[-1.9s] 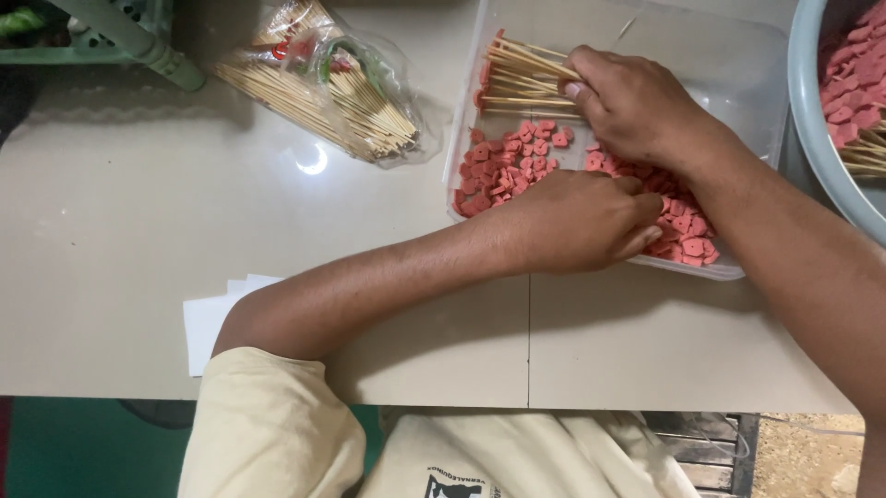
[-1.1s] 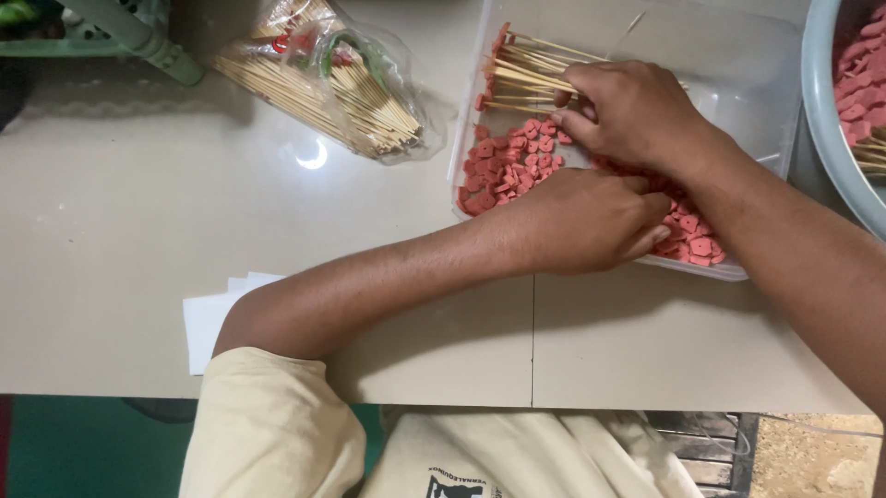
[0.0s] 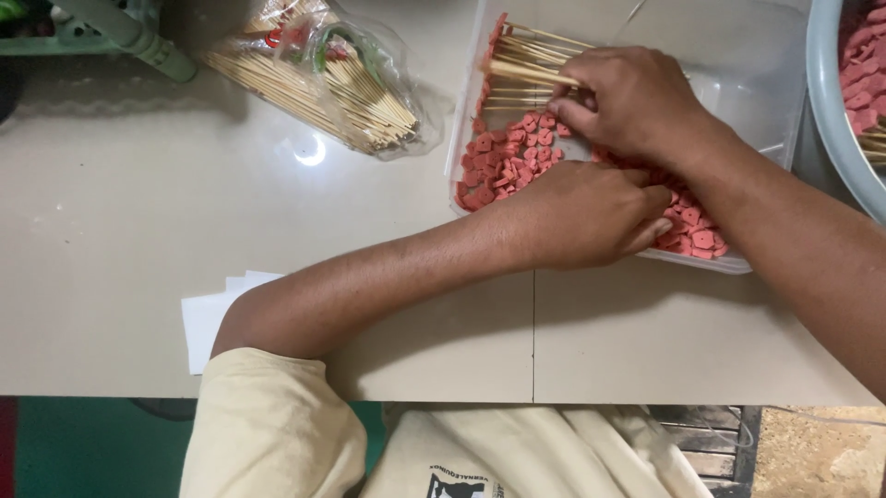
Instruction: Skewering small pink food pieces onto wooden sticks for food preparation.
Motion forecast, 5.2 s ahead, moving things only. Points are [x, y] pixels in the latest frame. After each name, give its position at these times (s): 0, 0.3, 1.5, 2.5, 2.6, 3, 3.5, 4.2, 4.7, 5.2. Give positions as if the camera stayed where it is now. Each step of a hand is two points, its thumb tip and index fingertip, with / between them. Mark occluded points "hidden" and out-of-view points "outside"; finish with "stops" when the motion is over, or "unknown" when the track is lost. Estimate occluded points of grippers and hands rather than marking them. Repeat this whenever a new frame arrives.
bunch of wooden skewers: [545, 76] [593, 29] [605, 116] [685, 32] outside outside [729, 22] [724, 28] [734, 22] [741, 5]
small pink food slice: hidden hidden hidden hidden [687, 141] outside outside outside outside outside
left hand: [672, 224]/[642, 219] [665, 208]/[634, 209] [559, 182]/[584, 169] [627, 201]/[638, 204] [677, 159]/[699, 146] outside outside outside outside [656, 24]/outside
right hand: [560, 105]/[569, 99] [603, 54]/[612, 51] [643, 147]/[645, 128] [692, 61]/[674, 50] [725, 37]/[694, 31] [749, 25]/[730, 3] [708, 52]/[726, 39] [705, 56]/[718, 43] [713, 47]/[727, 36] [723, 41]/[739, 31]

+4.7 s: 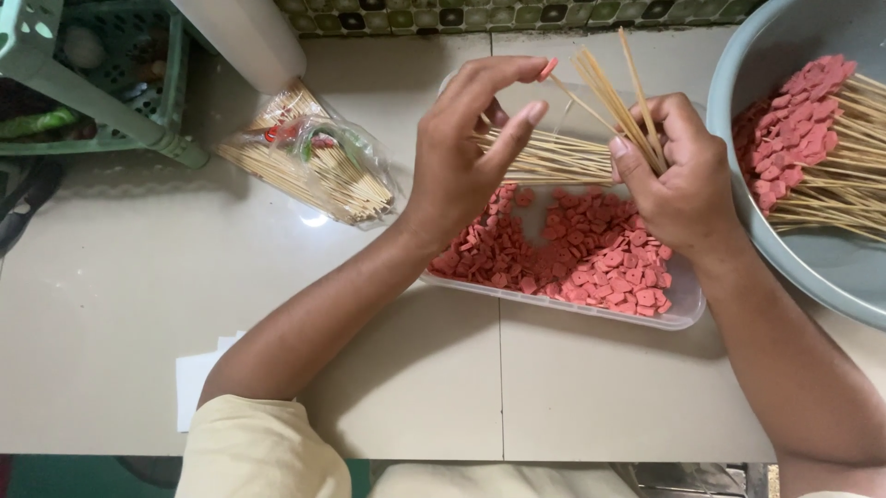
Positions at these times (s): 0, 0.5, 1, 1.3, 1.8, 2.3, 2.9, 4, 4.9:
bunch of wooden skewers: [629, 122] [630, 110] [633, 111] [626, 122] [527, 164] [511, 139] [503, 146] [529, 97] [556, 165]
small pink food slice: [548, 68] [558, 58] [562, 65] [546, 80] [468, 184] hidden hidden hidden hidden
left hand: [539, 109]/[540, 68] [559, 128]/[544, 47] [564, 132]/[549, 50] [579, 206]/[595, 214] [605, 278]/[582, 275] [606, 279]/[570, 287] [603, 281]/[566, 288] [602, 283]/[567, 284] [515, 241]/[534, 238]
right hand: [615, 140]/[626, 132] [621, 136]/[633, 128] [622, 135]/[632, 129] [616, 141]/[621, 135] [558, 190]/[559, 184] [526, 158]/[532, 157] [522, 168]/[528, 161] [549, 129]/[544, 121] [578, 190]/[574, 186]

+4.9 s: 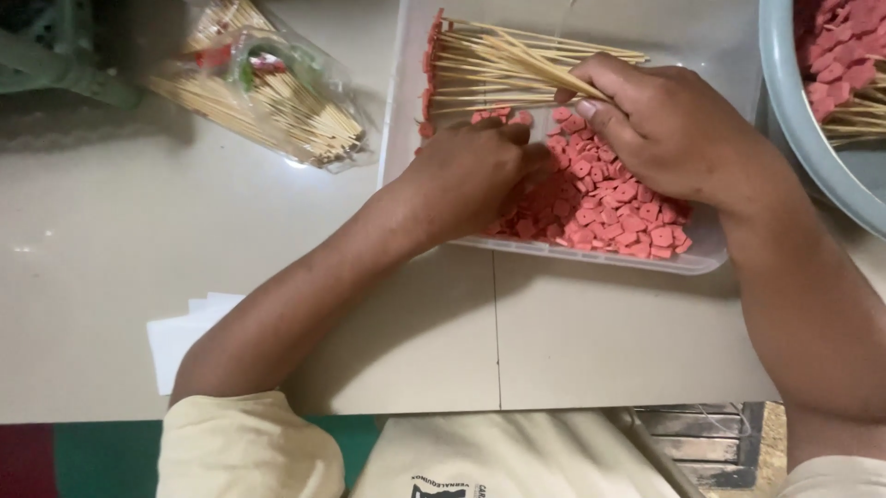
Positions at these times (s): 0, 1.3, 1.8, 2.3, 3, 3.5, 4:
bunch of wooden skewers: [561, 77] [586, 54] outside [627, 28] [613, 38] [608, 38] [625, 22]
left hand: [512, 177]/[534, 172] [527, 196]/[531, 204] [504, 2]/outside outside outside [506, 3]/outside [509, 35]/[532, 34]
right hand: [588, 110]/[583, 104] [596, 89]/[588, 51] [637, 42]/[635, 22] [616, 63]/[625, 39] [616, 67]/[626, 47] [621, 61]/[629, 41] [627, 59]/[636, 39]

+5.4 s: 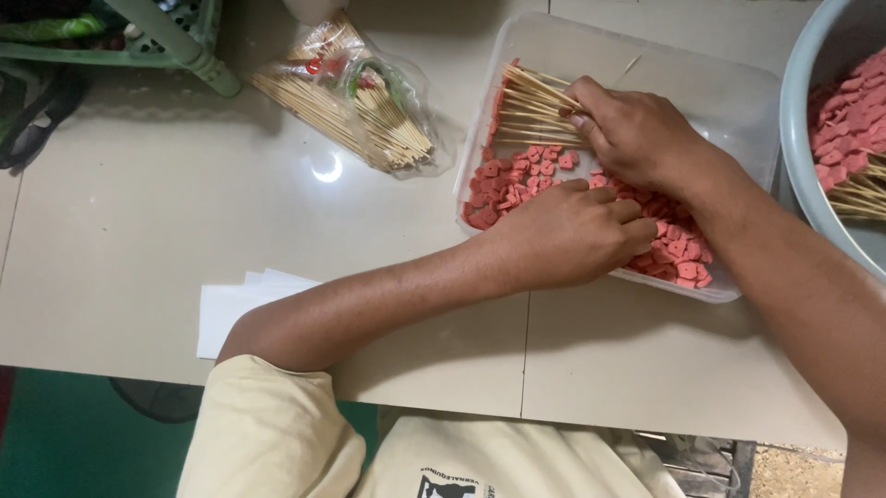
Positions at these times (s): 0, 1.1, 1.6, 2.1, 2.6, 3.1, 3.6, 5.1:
bunch of wooden skewers: [559, 94] [570, 82] [635, 44] [625, 113] [625, 123] [620, 127] [620, 121] [701, 82]
left hand: [624, 236]/[618, 241] [623, 237]/[613, 243] [635, 241]/[614, 236] [611, 201]/[618, 206] [580, 204]/[602, 219] [610, 227]/[657, 227] [613, 229]/[630, 231] [634, 41]/[637, 25]
right hand: [580, 121]/[582, 113] [592, 110]/[595, 99] [643, 79]/[629, 70] [639, 146]/[630, 140] [644, 152]/[627, 139] [644, 156]/[628, 137] [641, 149]/[623, 139] [694, 111]/[693, 103]

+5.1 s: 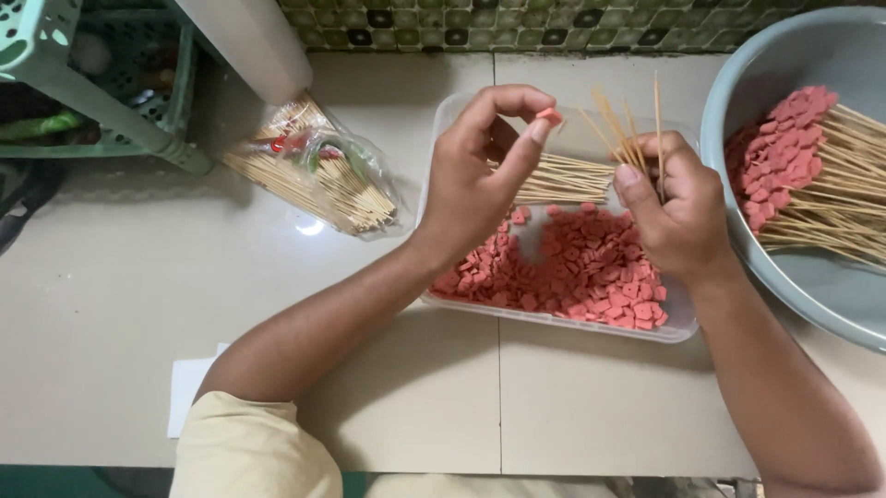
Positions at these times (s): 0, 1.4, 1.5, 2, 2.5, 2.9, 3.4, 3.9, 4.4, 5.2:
bunch of wooden skewers: [626, 144] [622, 153] [624, 149] [628, 145] [628, 146] [628, 147] [609, 149] [571, 174] [526, 130] [509, 138]
small pink food slice: [548, 118] [553, 106] [560, 100] [561, 98] [568, 103] [568, 104] [529, 131] [499, 186] hidden hidden
left hand: [548, 124]/[551, 110] [540, 133]/[553, 98] [540, 136]/[557, 92] [553, 150]/[557, 75] [556, 156]/[569, 88] [556, 158]/[566, 84] [611, 337]/[599, 307] [607, 318]/[576, 305] [604, 316]/[581, 302] [601, 313]/[579, 300]
right hand: [623, 169]/[623, 161] [613, 174]/[621, 165] [618, 170]/[625, 162] [619, 168]/[626, 158] [619, 169]/[625, 161] [620, 169]/[628, 162] [608, 176]/[597, 171] [582, 204]/[575, 201] [544, 157]/[532, 161] [532, 161]/[521, 163]

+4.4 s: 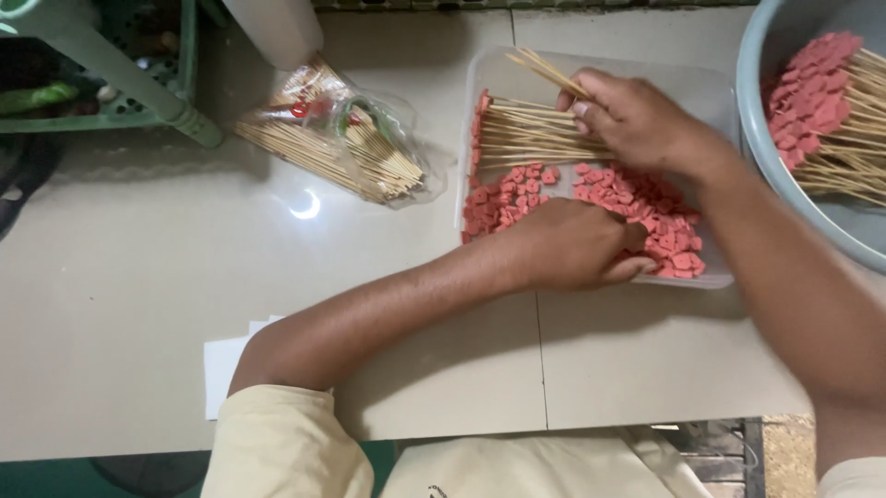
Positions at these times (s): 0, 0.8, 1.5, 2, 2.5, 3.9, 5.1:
bunch of wooden skewers: [562, 80] [539, 92] [529, 92] [534, 81] [589, 105] [598, 129] [628, 108]
left hand: [655, 265]/[622, 255] [652, 261]/[620, 253] [651, 262]/[624, 259] [650, 262]/[628, 261] [650, 260]/[618, 254] [578, 232]/[612, 230] [641, 218]/[650, 217]
right hand: [582, 108]/[567, 114] [564, 115]/[550, 119] [566, 112]/[546, 106] [565, 104]/[552, 96] [617, 142]/[594, 133] [639, 164]/[619, 141] [648, 131]/[637, 118]

